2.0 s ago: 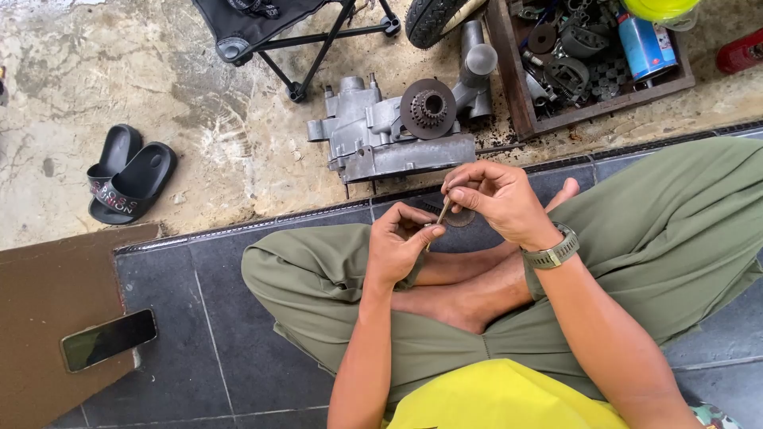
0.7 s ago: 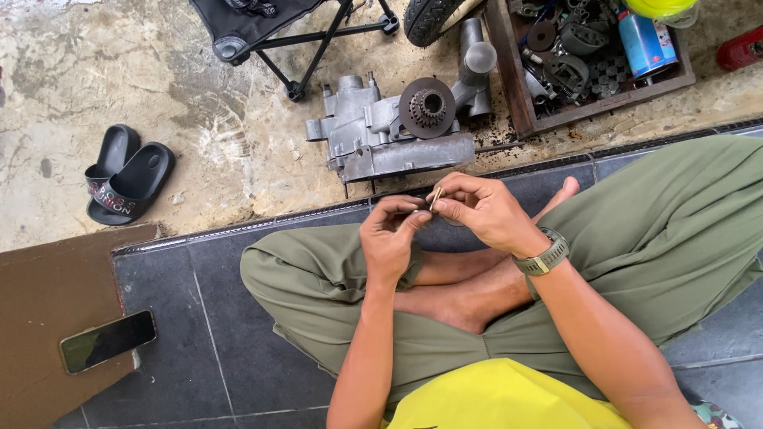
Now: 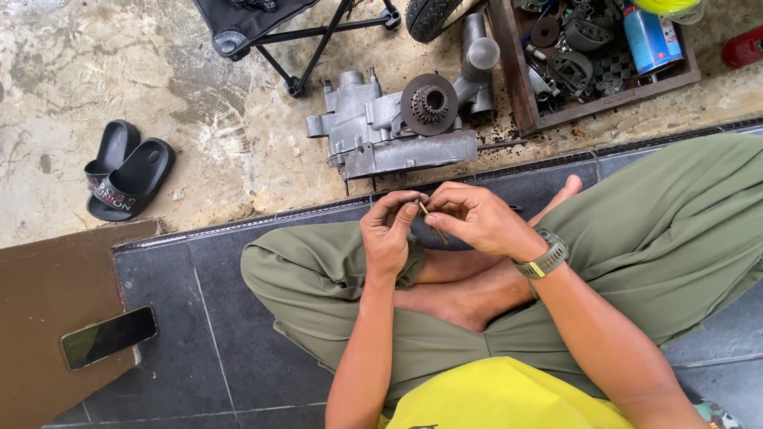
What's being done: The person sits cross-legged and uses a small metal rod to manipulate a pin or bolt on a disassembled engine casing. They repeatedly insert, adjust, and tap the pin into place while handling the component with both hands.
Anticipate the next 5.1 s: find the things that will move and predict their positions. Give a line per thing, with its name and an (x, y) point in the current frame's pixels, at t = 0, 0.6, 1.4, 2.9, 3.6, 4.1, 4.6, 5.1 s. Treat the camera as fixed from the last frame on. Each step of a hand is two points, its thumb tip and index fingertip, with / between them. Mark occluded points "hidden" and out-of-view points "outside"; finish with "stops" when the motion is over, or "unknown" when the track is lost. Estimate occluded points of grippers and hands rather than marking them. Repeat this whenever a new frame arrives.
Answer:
left hand: (413, 203)/(415, 195) (416, 203)/(421, 196) (414, 204)/(422, 196) (411, 201)/(413, 182) (415, 204)/(428, 202) (410, 203)/(428, 197) stops

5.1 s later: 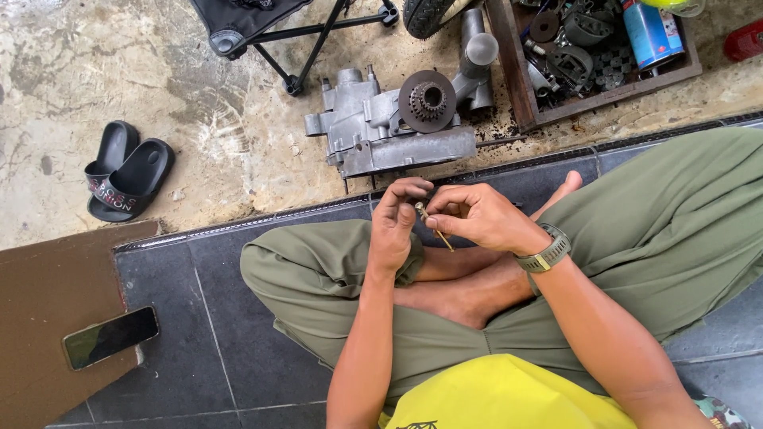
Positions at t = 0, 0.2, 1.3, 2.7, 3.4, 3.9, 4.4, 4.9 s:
long brass-coloured bolt with nut: (435, 226) (435, 226) (436, 228) (434, 226) (433, 226) (427, 235) (422, 239) (420, 245)
left hand: (406, 203)/(424, 192) (408, 199)/(428, 198) (421, 204)/(429, 202) (418, 202)/(425, 194) (419, 205)/(425, 192) (408, 206)/(416, 197) (399, 211)/(410, 201) (405, 220)/(410, 204)
right hand: (434, 219)/(432, 221) (435, 220)/(434, 221) (432, 220)/(429, 220) (434, 219)/(430, 218) (431, 218)/(427, 217) (425, 225)/(419, 225) (424, 226)/(419, 224) (415, 230)/(412, 230)

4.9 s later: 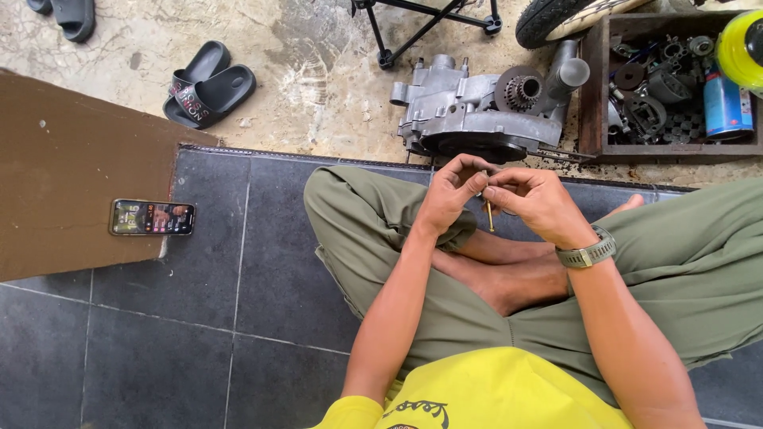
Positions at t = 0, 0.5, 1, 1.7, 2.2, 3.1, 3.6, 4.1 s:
long brass-coloured bolt with nut: (489, 204) (489, 202) (489, 203) (492, 199) (499, 196) (502, 182) stops
left hand: (487, 173)/(492, 164) (477, 167)/(488, 164) (480, 172)/(487, 160) (476, 160)/(493, 156) (492, 170)/(496, 168) (497, 164)/(504, 148) (487, 157)/(500, 144) (492, 163)/(501, 149)
right hand: (488, 190)/(484, 190) (490, 190)/(487, 190) (492, 191)/(489, 189) (495, 188)/(492, 188) (499, 181)/(492, 188) (502, 181)/(499, 189) stops

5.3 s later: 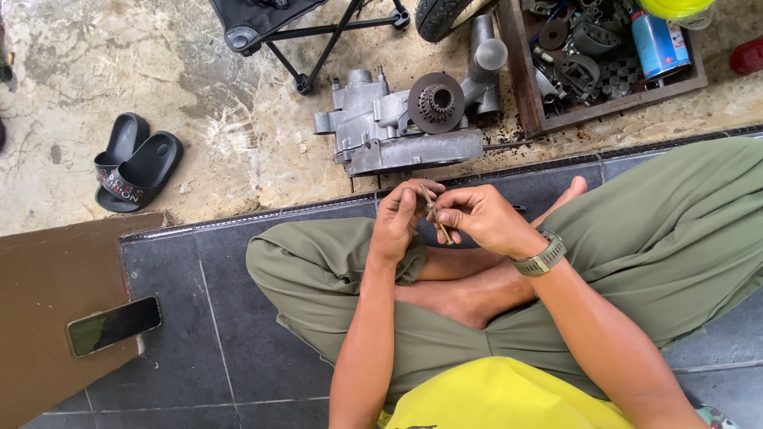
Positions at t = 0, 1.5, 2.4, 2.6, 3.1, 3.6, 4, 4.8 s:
left hand: (409, 190)/(430, 197) (416, 194)/(430, 176) (419, 200)/(428, 192) (416, 199)/(434, 181) (420, 200)/(434, 180) (422, 197)/(430, 167) (424, 201)/(430, 169) (424, 205)/(429, 195)
right hand: (435, 212)/(430, 220) (439, 208)/(437, 217) (435, 223)/(432, 223) (437, 215)/(432, 217) (439, 214)/(433, 215) (440, 213)/(435, 213) (442, 214)/(437, 213) (453, 183)/(453, 176)

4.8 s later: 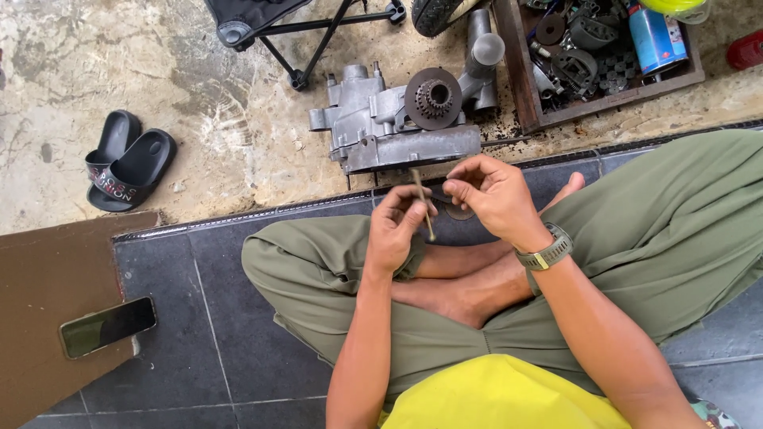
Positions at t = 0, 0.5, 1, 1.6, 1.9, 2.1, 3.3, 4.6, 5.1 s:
long brass-coloured bolt with nut: (423, 205) (438, 217) (436, 212) (429, 201) (425, 202) (423, 202) (418, 195) stops
left hand: (422, 204)/(427, 194) (438, 219)/(444, 209) (438, 211)/(439, 201) (431, 202)/(416, 182) (428, 203)/(411, 185) (425, 203)/(414, 189) (410, 186)/(420, 190) (417, 203)/(396, 196) (415, 206)/(429, 207)
right hand: (451, 181)/(451, 174) (454, 174)/(444, 166) (442, 182)/(437, 173) (434, 194)/(436, 167) (433, 196)/(430, 176) (430, 198)/(426, 188) (414, 177)/(413, 180) (411, 175)/(411, 178) (409, 173)/(406, 181)

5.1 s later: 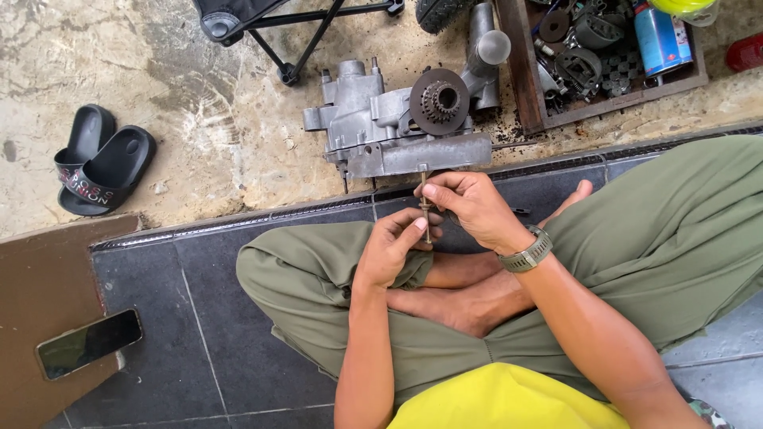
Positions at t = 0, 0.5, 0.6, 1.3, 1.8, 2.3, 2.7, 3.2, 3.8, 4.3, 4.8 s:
left hand: (424, 219)/(437, 219) (428, 218)/(435, 224) (429, 219)/(433, 225) (429, 213)/(435, 220) (424, 212)/(436, 218) (418, 210)/(433, 209) (417, 210)/(433, 210) (412, 198)/(432, 197) (419, 200)/(433, 200) (422, 202)/(434, 202) (422, 202)/(437, 205)

